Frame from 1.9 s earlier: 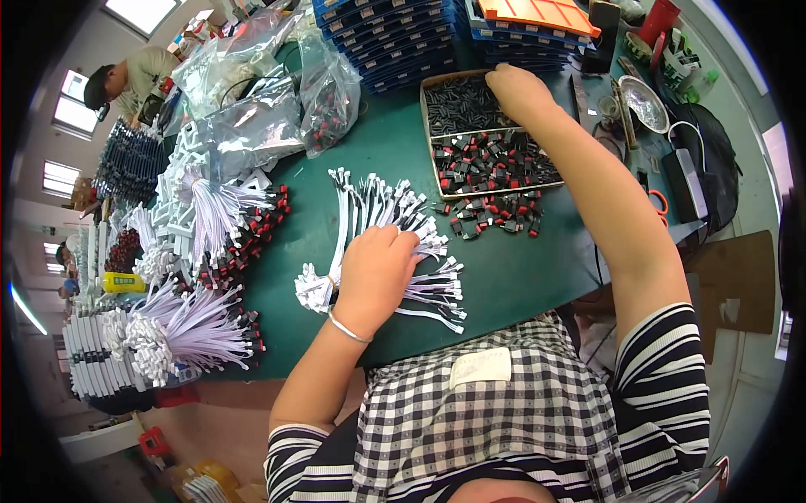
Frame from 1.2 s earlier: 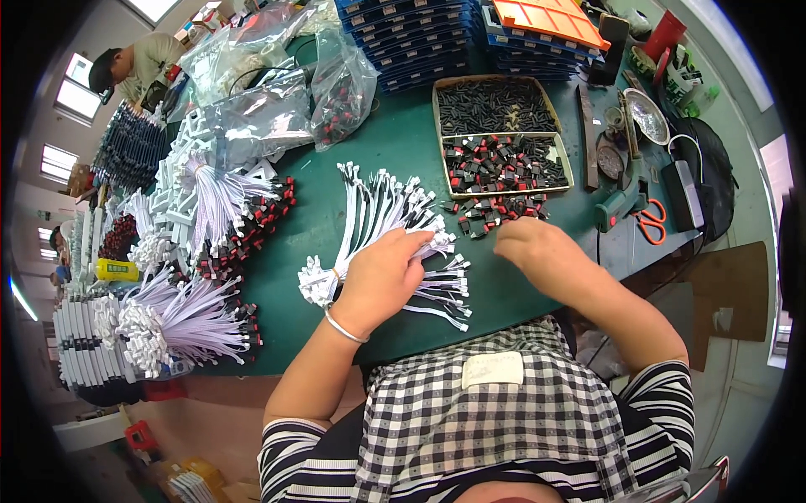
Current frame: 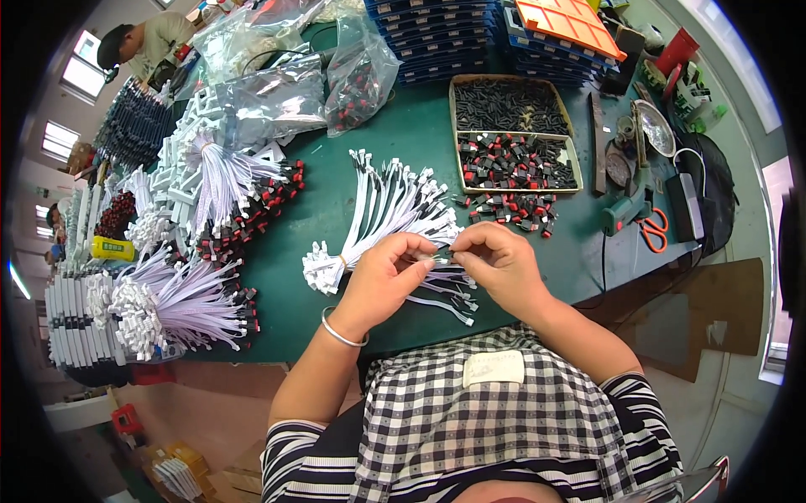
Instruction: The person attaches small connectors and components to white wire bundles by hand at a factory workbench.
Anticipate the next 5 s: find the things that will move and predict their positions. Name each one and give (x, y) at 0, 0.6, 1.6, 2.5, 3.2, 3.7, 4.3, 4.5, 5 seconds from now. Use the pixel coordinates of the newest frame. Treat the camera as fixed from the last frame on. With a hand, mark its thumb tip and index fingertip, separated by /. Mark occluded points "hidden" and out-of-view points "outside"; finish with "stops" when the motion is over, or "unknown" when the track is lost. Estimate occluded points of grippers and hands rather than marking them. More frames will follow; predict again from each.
left hand: (430, 261)/(431, 255) (430, 263)/(426, 261) (435, 265)/(434, 253) (430, 267)/(427, 258) (429, 265)/(428, 253) (433, 266)/(434, 256) (425, 270)/(426, 260) (429, 275)/(432, 264) (421, 288)/(427, 274)
right hand: (457, 255)/(451, 245) (452, 273)/(447, 263) (448, 265)/(446, 257) (449, 259)/(446, 249) (448, 258)/(441, 248) (447, 272)/(451, 262) (452, 273)/(458, 270) (453, 275)/(459, 270) (504, 172)/(505, 163)

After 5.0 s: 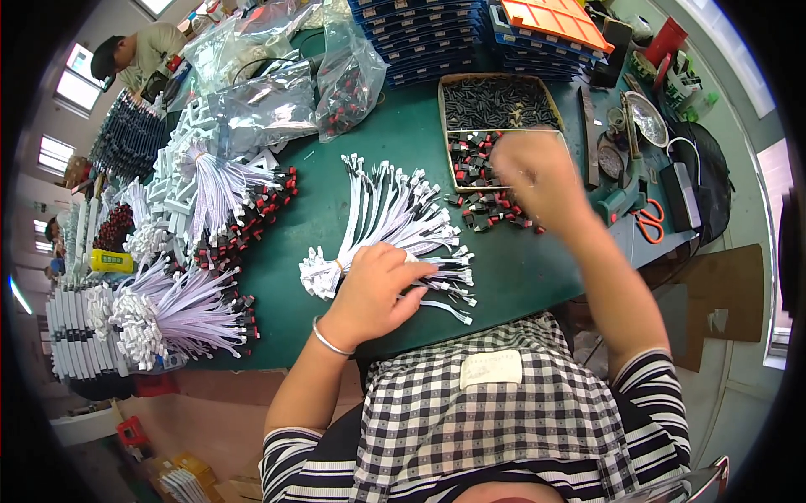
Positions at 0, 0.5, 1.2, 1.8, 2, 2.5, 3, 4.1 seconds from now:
left hand: (420, 289)/(425, 274) (414, 244)/(416, 233) (398, 237)/(410, 223) (400, 234)/(409, 230) (400, 235)/(407, 230) (393, 229)/(397, 223) (396, 239)/(402, 233) (402, 246)/(399, 235)
right hand: (499, 170)/(500, 160) (533, 114)/(524, 108) (529, 109)/(522, 101) (455, 242)/(445, 233) (458, 264)/(445, 253) (456, 284)/(443, 269) (457, 270)/(449, 259) (462, 261)/(456, 255)

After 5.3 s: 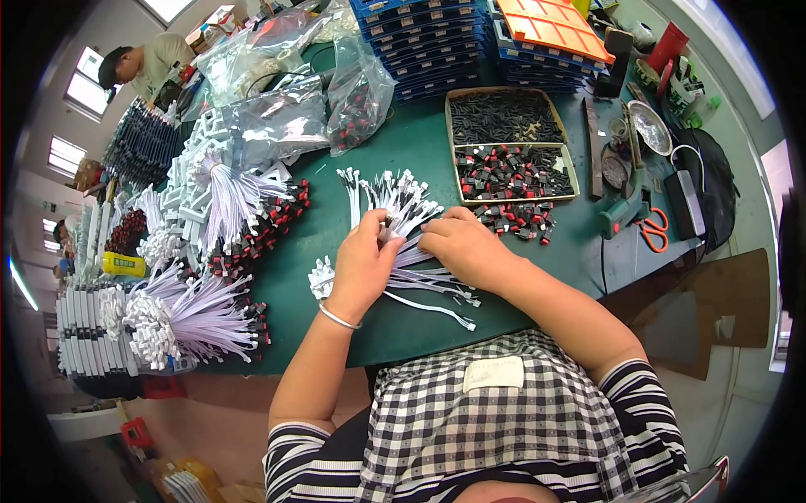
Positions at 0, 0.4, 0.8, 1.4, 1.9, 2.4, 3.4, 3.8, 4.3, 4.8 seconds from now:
left hand: (397, 239)/(387, 221) (401, 242)/(396, 218) (404, 253)/(410, 228) (418, 272)/(423, 260) (429, 264)/(431, 256) (429, 262)/(430, 256) (435, 261)/(434, 259) (433, 261)/(433, 258) (421, 267)/(428, 247) (413, 259)/(413, 233)
right hand: (437, 250)/(427, 249) (433, 301)/(425, 295) (431, 306)/(431, 304) (499, 256)/(495, 246) (485, 258)/(481, 249) (459, 254)/(457, 245) (451, 253)/(449, 246) (450, 256)/(449, 248) (446, 259)/(440, 256) (431, 250)/(428, 240)

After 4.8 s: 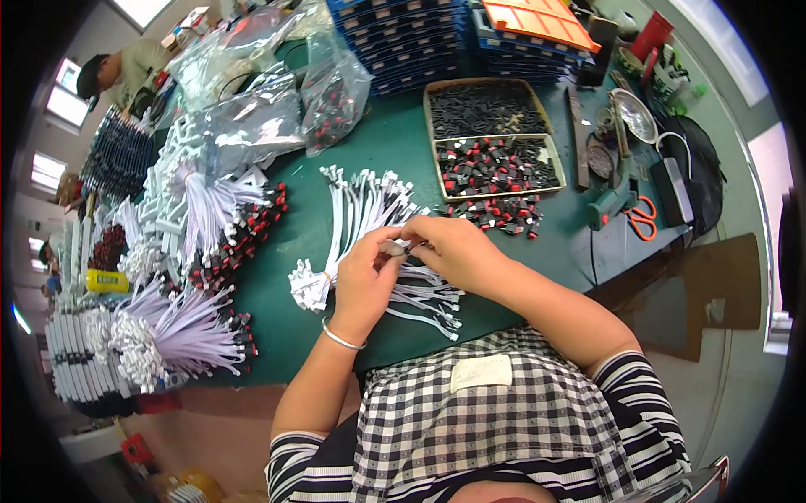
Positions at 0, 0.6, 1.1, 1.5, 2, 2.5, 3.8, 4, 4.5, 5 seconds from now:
left hand: (396, 257)/(395, 230) (405, 254)/(408, 247) (414, 259)/(421, 252) (422, 256)/(429, 249) (411, 252)/(412, 248) (415, 252)/(417, 250) (415, 257)/(414, 257) (418, 257)/(415, 259) (418, 260)/(415, 259) (414, 253)/(414, 253)
right hand: (415, 248)/(411, 237) (510, 103)/(505, 94) (509, 99)/(505, 95) (506, 106)/(499, 100) (511, 94)/(509, 89) (497, 104)/(493, 95) (464, 168)/(461, 168) (445, 245)/(437, 240) (437, 253)/(431, 247) (434, 251)/(438, 245)

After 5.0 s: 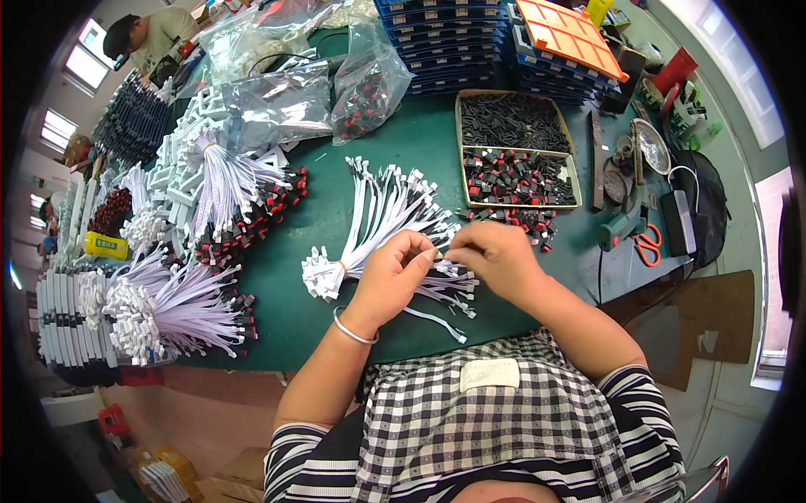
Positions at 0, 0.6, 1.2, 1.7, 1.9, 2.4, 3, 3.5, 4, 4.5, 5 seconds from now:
left hand: (431, 254)/(430, 254) (434, 259)/(434, 255) (434, 259)/(434, 253) (433, 264)/(440, 242) (435, 262)/(438, 251) (422, 241)/(421, 235) (422, 263)/(424, 254) (431, 261)/(436, 253) (427, 265)/(428, 261) stops
right hand: (452, 254)/(456, 249) (456, 248)/(447, 243) (459, 252)/(446, 246) (457, 264)/(450, 242) (447, 266)/(444, 251) (459, 236)/(456, 217) (532, 127)/(526, 120) (535, 122)/(530, 115) (508, 224)/(496, 215) (502, 245)/(502, 239) (512, 276)/(504, 266)

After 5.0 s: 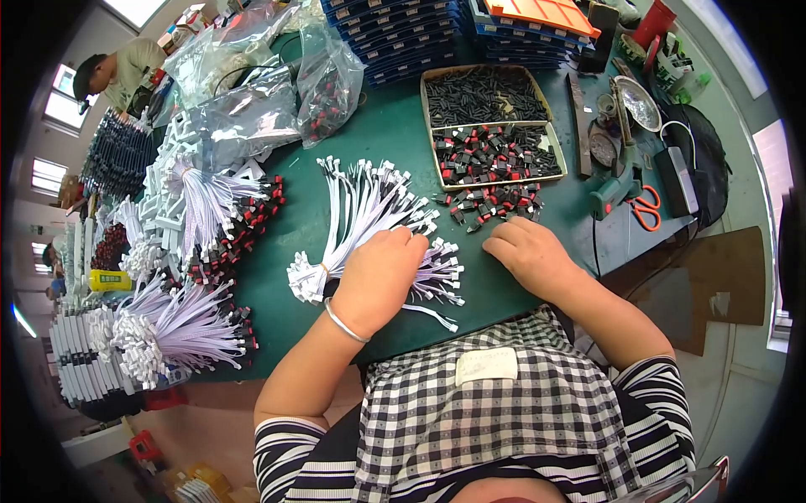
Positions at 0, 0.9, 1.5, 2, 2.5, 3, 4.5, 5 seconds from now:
left hand: (410, 260)/(414, 251) (421, 248)/(423, 241) (428, 242)/(424, 237) (410, 232)/(403, 233) (416, 245)/(415, 242) (417, 242)/(415, 241) (418, 248)/(415, 241) (420, 249)/(415, 233)
right hand: (503, 257)/(493, 247) (452, 261)/(450, 254) (456, 271)/(451, 265) (454, 253)/(458, 244) (437, 226)/(434, 220) (434, 228)/(432, 223) (434, 225)/(433, 218) (438, 221)/(433, 214)

